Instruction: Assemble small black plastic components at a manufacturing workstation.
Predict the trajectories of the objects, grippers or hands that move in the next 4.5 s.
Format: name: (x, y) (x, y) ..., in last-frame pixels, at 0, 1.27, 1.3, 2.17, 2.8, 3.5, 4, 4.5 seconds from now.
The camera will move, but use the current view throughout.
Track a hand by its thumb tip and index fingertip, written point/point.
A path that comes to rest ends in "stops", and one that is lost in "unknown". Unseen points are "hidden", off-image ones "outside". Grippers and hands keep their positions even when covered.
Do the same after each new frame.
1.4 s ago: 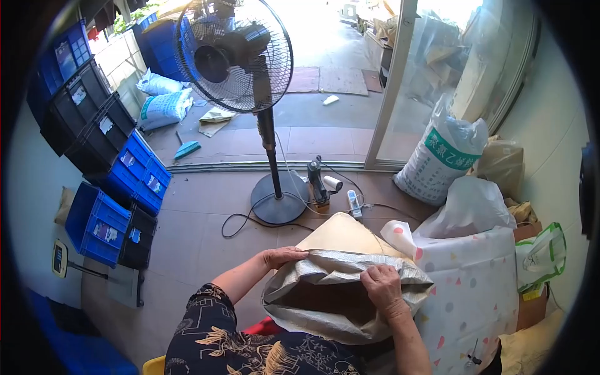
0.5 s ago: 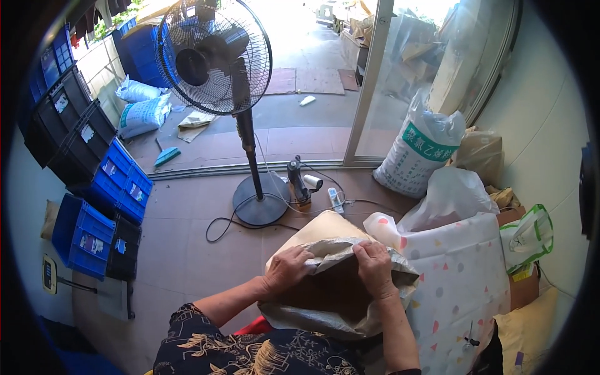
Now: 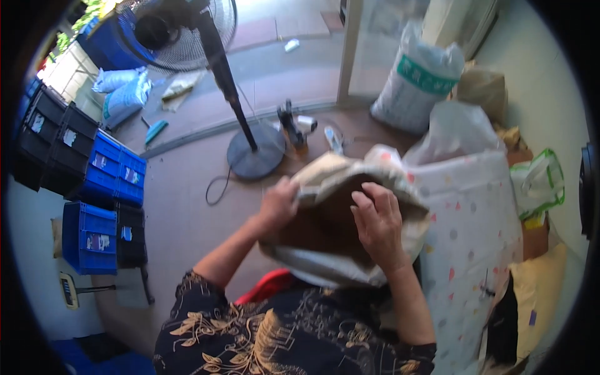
brown paper sack with folded silvery rim: (339, 223) (345, 210) (351, 210) (346, 215) (337, 212) (332, 204) (348, 194) (345, 196)
left hand: (298, 198)/(298, 189) (276, 151)/(271, 138) (284, 155)/(281, 140) (321, 262)/(319, 259) (368, 194)/(359, 198) (366, 173)/(370, 175) (381, 183)/(379, 192) (345, 266)/(351, 236)
right hand: (356, 211)/(356, 195) (368, 267)/(372, 268) (370, 266)/(373, 268) (394, 252)/(390, 248) (391, 244)/(383, 241) (377, 235)/(370, 237) (373, 236)/(385, 233) (361, 231)/(382, 210)

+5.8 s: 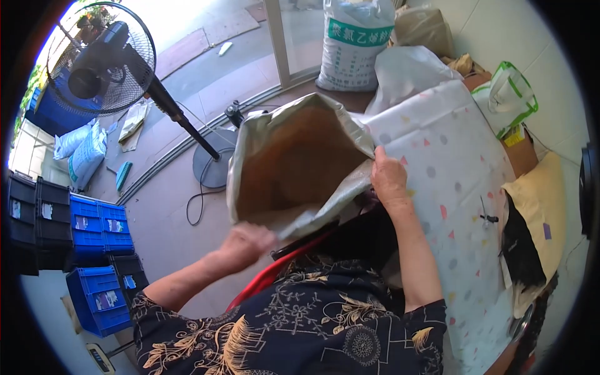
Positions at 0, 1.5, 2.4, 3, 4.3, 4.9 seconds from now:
brown paper sack with folded silvery rim: (300, 167) (321, 176) (318, 183) (324, 179) stops
small black plastic component: (490, 218) (490, 218) (490, 218) (490, 218) (482, 236) (479, 248)
small metal trimming blade: (487, 226) hidden hidden hidden (474, 225) (471, 273)
left hand: (262, 245)/(266, 243) (330, 264)/(326, 249) (361, 237)/(363, 225) (346, 246)/(344, 237) (455, 221)/(458, 216) (470, 240)/(478, 241)
right hand: (378, 160)/(377, 156) (375, 215)/(387, 194) (384, 200)/(388, 199) (383, 198)/(385, 195) (469, 250)/(479, 240) (453, 285)/(459, 280)

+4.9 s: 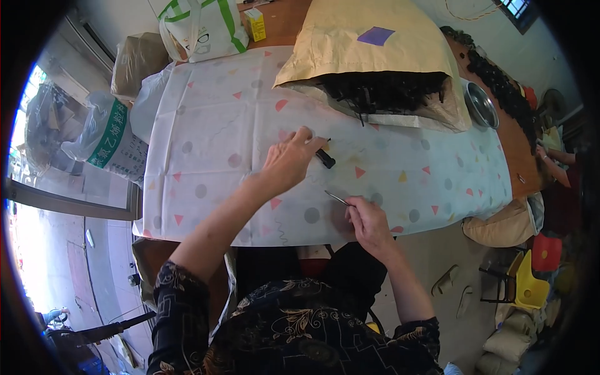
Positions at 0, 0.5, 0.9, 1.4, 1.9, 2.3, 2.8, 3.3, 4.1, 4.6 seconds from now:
small black plastic component: (324, 157) (335, 210) (321, 229) (306, 248) (295, 237) (291, 241) (293, 244) (295, 245) (297, 256) (299, 245)
small metal trimming blade: (337, 198) (349, 202) (331, 213) (311, 232) (320, 235) (302, 244) (303, 246) (303, 248) (306, 245) (309, 243)
left hand: (311, 162)/(319, 150) (335, 214)/(332, 203) (321, 238)/(316, 212) (318, 261)/(318, 224) (302, 244)/(302, 225) (297, 249)/(294, 230) (298, 252)/(297, 232) (298, 251)/(298, 236) (289, 250)/(306, 229) (297, 254)/(301, 230)
right hand: (349, 212)/(347, 202) (342, 213)/(354, 189) (329, 224)/(325, 222) (312, 238)/(310, 237) (322, 243)/(313, 239) (307, 251)/(302, 247) (307, 253)/(300, 248) (307, 255)/(301, 250) (314, 251)/(298, 240) (309, 250)/(300, 233)

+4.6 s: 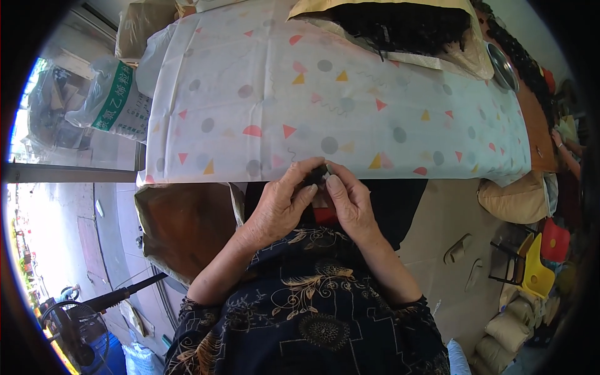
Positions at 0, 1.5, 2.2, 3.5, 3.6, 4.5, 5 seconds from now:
small black plastic component: (316, 175) (181, 224) hidden hidden hidden hidden hidden
yellow paper sack with purple label: (394, 5) (394, 5) outside outside outside stops
heap of black plastic components: (398, 26) (398, 26) (381, 60) (377, 64) (370, 64) (359, 64) (361, 77)
left hand: (312, 188)/(318, 160) (191, 229)/(191, 216) (321, 6)/(330, 5) (343, 16)/(343, 21) (337, 20)/(334, 20) (266, 57)/(259, 46) (370, 16)/(351, 2)
right hand: (327, 183)/(317, 166) (384, 130)/(388, 126) (446, 39)/(450, 32) (417, 55)/(423, 48) (409, 58)/(414, 50) (447, 88)/(441, 69) (401, 24)/(402, 16)

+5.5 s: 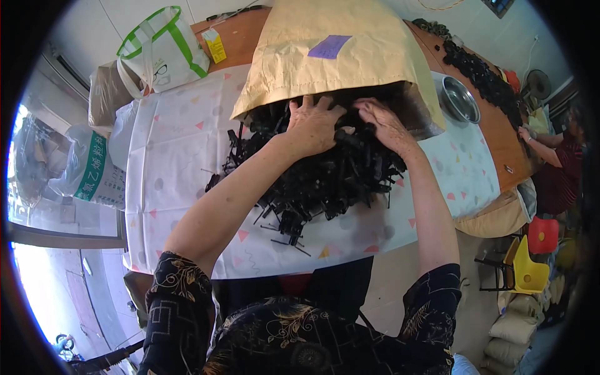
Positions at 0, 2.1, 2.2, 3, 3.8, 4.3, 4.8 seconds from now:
small metal trimming blade: hidden hidden hidden (265, 276) (269, 279) (271, 275) (286, 276)
small black plastic component: hidden (274, 273) (273, 273) (259, 270) (265, 278) (266, 277) (255, 275)
left hand: (342, 133)/(341, 112) (269, 277)/(269, 269) (269, 278)/(269, 268) (259, 280)/(256, 262) (262, 284)/(262, 269) (267, 283)/(267, 267) (251, 282)/(248, 255)
right hand: (363, 114)/(356, 105) (277, 271)/(269, 259) (277, 273)/(270, 258) (269, 282)/(263, 260) (270, 285)/(263, 267) (273, 280)/(265, 273) (279, 283)/(275, 277)

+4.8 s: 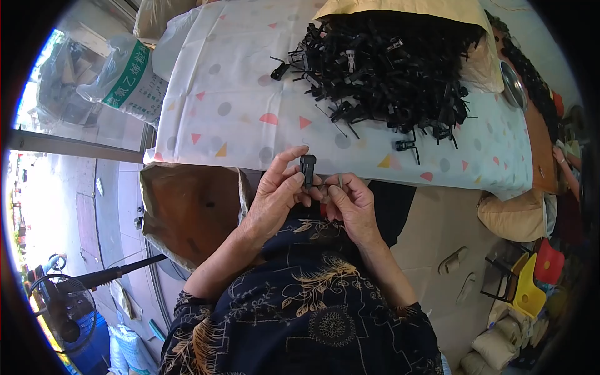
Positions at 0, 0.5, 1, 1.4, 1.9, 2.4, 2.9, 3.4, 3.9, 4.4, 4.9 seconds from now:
small metal trimming blade: (340, 181) (340, 183) (330, 194) (322, 198) (323, 195) (425, 157) (378, 188) (344, 184) (336, 188) stops
small black plastic component: (307, 170) (321, 191) (318, 204) (313, 197) (319, 196) (309, 209) hidden hidden hidden hidden hidden
small black plastic component: (405, 145) (405, 145) (405, 145) (405, 145) (405, 145) (405, 145) (358, 193) (334, 195) (328, 190) (330, 192) (309, 192)
left hand: (302, 176)/(305, 147) (316, 199)/(323, 172) (316, 214)/(325, 186) (313, 208)/(316, 190) (317, 203)/(318, 188) (315, 186)/(316, 200) (350, 201)/(359, 161) (328, 195)/(333, 162) (331, 199)/(332, 179) (326, 201)/(330, 184) (313, 174)/(315, 162)
right hand: (331, 187)/(326, 182) (332, 192)/(333, 190) (322, 204)/(328, 208) (325, 203)/(320, 205) (322, 198)/(318, 197) (418, 161)/(428, 161) (372, 190)/(373, 207) (344, 188)/(341, 204) (340, 193)/(337, 192) (332, 195)/(331, 193) (338, 191)/(331, 190)

